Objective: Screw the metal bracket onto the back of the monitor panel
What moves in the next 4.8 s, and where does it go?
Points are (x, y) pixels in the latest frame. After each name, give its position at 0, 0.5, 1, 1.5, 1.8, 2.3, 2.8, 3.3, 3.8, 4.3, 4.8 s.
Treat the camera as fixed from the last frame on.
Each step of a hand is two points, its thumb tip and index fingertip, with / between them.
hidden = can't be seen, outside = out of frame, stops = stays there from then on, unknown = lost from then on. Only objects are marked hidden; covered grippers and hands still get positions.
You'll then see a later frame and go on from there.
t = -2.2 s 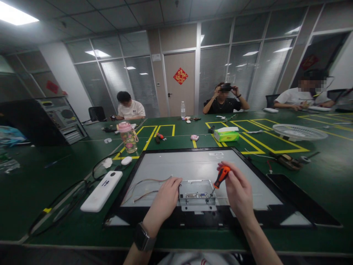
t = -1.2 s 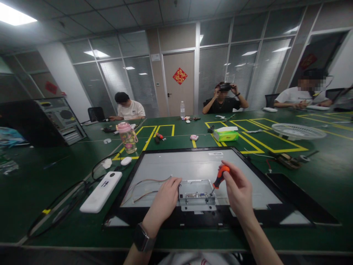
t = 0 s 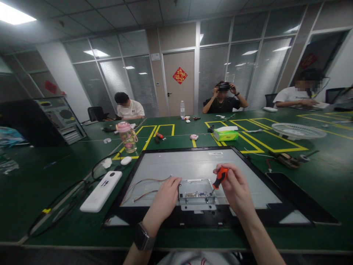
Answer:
right hand: (229, 170)/(223, 168) (228, 171)/(223, 170) (228, 170)/(224, 168) (230, 169)/(223, 165) (223, 172)/(222, 166) (224, 171)/(223, 166) (228, 170)/(222, 161) (225, 170)/(222, 163) (226, 171)/(223, 165) (227, 172)/(227, 170) (228, 170)/(223, 167)

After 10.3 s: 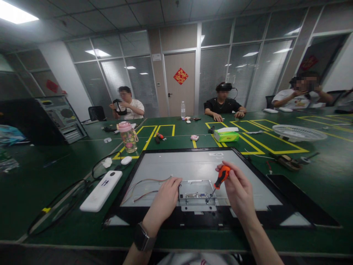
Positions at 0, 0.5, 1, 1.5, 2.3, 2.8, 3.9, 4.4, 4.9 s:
right hand: (229, 170)/(223, 164) (228, 171)/(223, 167) (231, 171)/(222, 165) (229, 171)/(223, 166) (230, 172)/(224, 165) (223, 174)/(226, 173) (229, 173)/(224, 168) (229, 172)/(225, 165) (225, 173)/(222, 169)

